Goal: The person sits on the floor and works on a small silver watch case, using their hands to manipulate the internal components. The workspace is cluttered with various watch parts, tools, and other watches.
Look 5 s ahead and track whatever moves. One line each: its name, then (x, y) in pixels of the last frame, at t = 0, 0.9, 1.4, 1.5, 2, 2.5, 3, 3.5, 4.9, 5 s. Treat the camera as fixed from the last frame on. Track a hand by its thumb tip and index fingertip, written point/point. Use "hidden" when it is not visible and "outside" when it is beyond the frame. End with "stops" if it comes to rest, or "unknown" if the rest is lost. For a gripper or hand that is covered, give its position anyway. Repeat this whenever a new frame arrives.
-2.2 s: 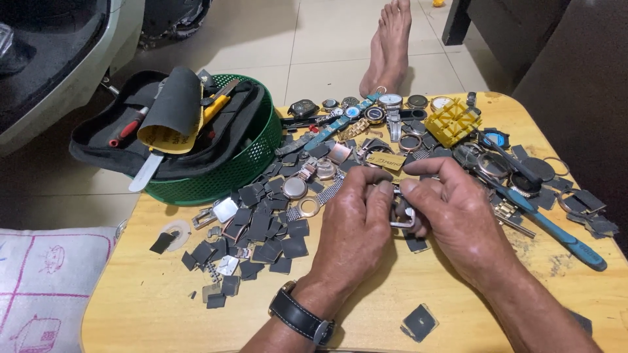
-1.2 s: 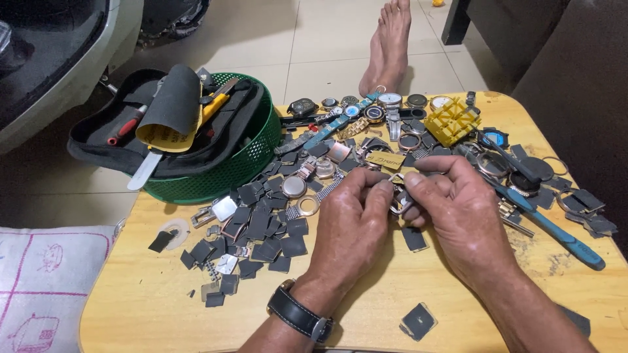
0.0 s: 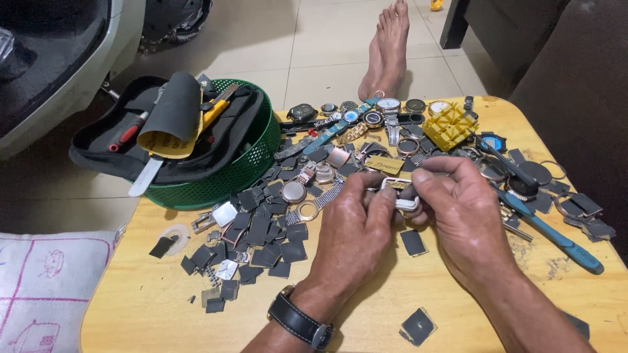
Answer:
small silver watch case: (400, 195) (401, 210) (401, 203) (400, 206) (402, 207) (389, 199) (390, 199) (390, 189) (407, 204) (400, 201)
small dark sandpaper piece: hidden hidden hidden hidden hidden (392, 202) (397, 195) (398, 182) hidden hidden
left hand: (388, 195)/(387, 180) (383, 191)/(395, 193) (386, 195)/(398, 188) (387, 194)/(399, 186) (388, 193)/(400, 193) (380, 186)/(382, 181) (380, 188)/(372, 160) (377, 188)/(384, 170) (388, 194)/(389, 194) (387, 192)/(387, 189)
right hand: (423, 180)/(423, 160) (409, 186)/(404, 171) (409, 183)/(408, 171) (406, 187)/(409, 171) (412, 182)/(411, 170) (403, 201)/(401, 173) (405, 194)/(410, 171) (406, 190)/(410, 168) (418, 181)/(420, 165) (413, 189)/(413, 169)

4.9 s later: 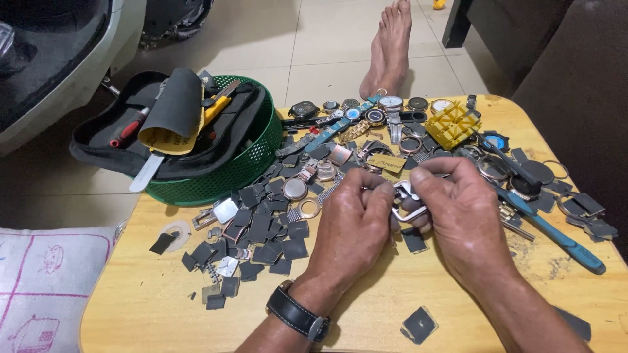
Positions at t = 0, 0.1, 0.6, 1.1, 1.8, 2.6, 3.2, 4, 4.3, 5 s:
small silver watch case: (407, 202) (400, 199) (393, 190) (406, 200) (389, 188) (396, 194) (394, 193) (390, 192) (397, 198) (394, 197)
small dark sandpaper piece: hidden hidden hidden hidden hidden hidden hidden (422, 185) (418, 189) (408, 200)
left hand: (388, 192)/(390, 193) (387, 190)/(387, 188) (379, 189)/(383, 175) (393, 195)/(401, 187) (379, 184)/(382, 172) (386, 189)/(386, 182) (384, 187)/(384, 177) (378, 182)/(383, 175) (382, 188)/(388, 180) (379, 187)/(384, 181)
right hand: (418, 179)/(421, 163) (413, 187)/(413, 168) (416, 191)/(411, 174) (419, 176)/(420, 165) (417, 189)/(414, 176) (412, 184)/(417, 168) (416, 190)/(415, 164) (406, 190)/(405, 175) (413, 184)/(413, 172) (414, 184)/(420, 166)

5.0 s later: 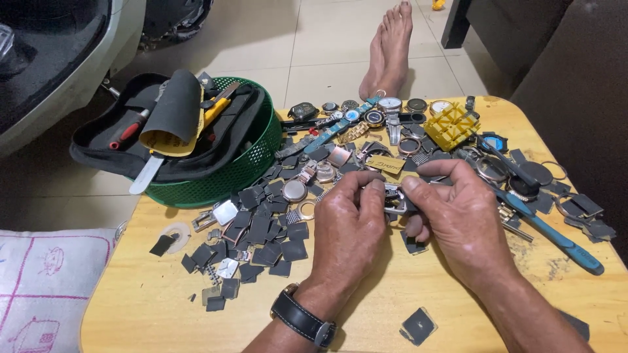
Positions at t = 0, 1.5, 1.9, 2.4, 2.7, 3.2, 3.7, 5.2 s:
small silver watch case: (394, 198) (399, 199) (387, 189) (399, 195) (397, 194) (399, 204) (394, 198) (406, 208)
small dark sandpaper piece: (408, 201) hidden hidden (400, 180) (400, 179) hidden hidden hidden
left hand: (379, 188)/(384, 182) (385, 189)/(391, 189) (377, 183)/(376, 179) (388, 190)/(384, 195) (387, 190)/(384, 194) (390, 189)/(392, 196) (384, 185)/(384, 188) (393, 193)/(395, 200)
right hand: (414, 185)/(420, 167) (414, 190)/(409, 171) (402, 196)/(402, 176) (413, 181)/(415, 169) (412, 182)/(415, 169) (406, 187)/(410, 172) (410, 198)/(408, 168) (415, 184)/(416, 168)

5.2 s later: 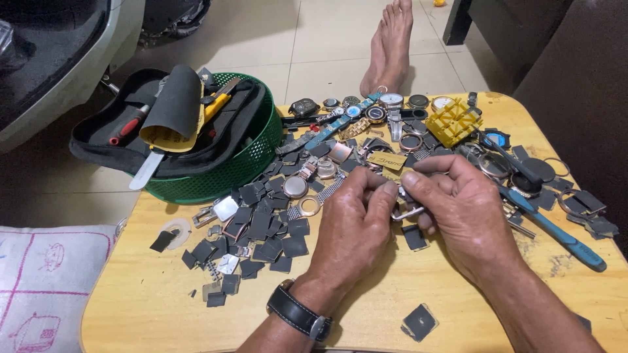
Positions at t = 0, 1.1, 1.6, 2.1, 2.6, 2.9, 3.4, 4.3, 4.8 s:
small silver watch case: (406, 205) (404, 207) (394, 194) (401, 195) (404, 194) (406, 197) (395, 196) (397, 196) (395, 187)
small dark sandpaper piece: hidden hidden hidden (400, 175) hidden hidden hidden hidden (402, 198)
left hand: (393, 190)/(395, 197) (391, 189)/(396, 200) (384, 184)/(392, 176) (392, 185)/(391, 192) (395, 191)/(395, 179) (395, 194)/(400, 186) (386, 191)/(392, 179) (387, 191)/(395, 174) (387, 186)/(385, 172)
right hand: (415, 181)/(416, 165) (407, 181)/(407, 167) (418, 184)/(413, 166) (418, 179)/(420, 164) (422, 180)/(430, 158) (426, 175)/(434, 155) (407, 197)/(414, 170) (407, 195)/(414, 167) (408, 190)/(413, 163)

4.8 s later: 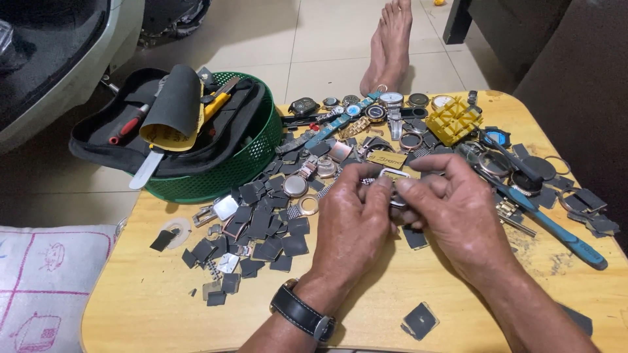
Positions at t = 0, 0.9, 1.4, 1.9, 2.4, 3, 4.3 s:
small silver watch case: (394, 186) (411, 195) (405, 196) (400, 198) (401, 194) (384, 187) (390, 187)
small dark sandpaper piece: (402, 197) (411, 181) (402, 180) hidden hidden (393, 186) (399, 201)
left hand: (387, 185)/(385, 171) (397, 191)/(403, 191) (391, 190)/(396, 179) (388, 190)/(391, 182) (391, 193)/(386, 190) (381, 187)/(381, 184) (387, 190)/(390, 178)
right hand: (408, 189)/(413, 162) (424, 170)/(421, 159) (422, 175)/(417, 165) (417, 189)/(415, 165) (419, 186)/(418, 170) (403, 200)/(397, 173) (410, 194)/(412, 168)

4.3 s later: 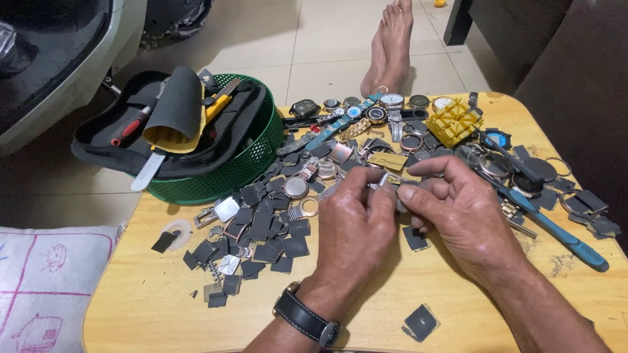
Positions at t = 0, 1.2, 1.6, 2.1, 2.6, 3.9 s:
small dark sandpaper piece: (400, 202) (397, 203) (405, 210) (397, 197) (409, 179) (408, 180)
left hand: (387, 191)/(391, 179) (379, 186)/(383, 177) (376, 187)/(374, 159) (382, 186)/(380, 168) (390, 192)/(379, 175) (386, 188)/(378, 173)
right hand: (411, 195)/(413, 168) (410, 203)/(407, 170) (416, 195)/(410, 170) (407, 197)/(409, 173) (412, 192)/(420, 166) (412, 186)/(424, 161)

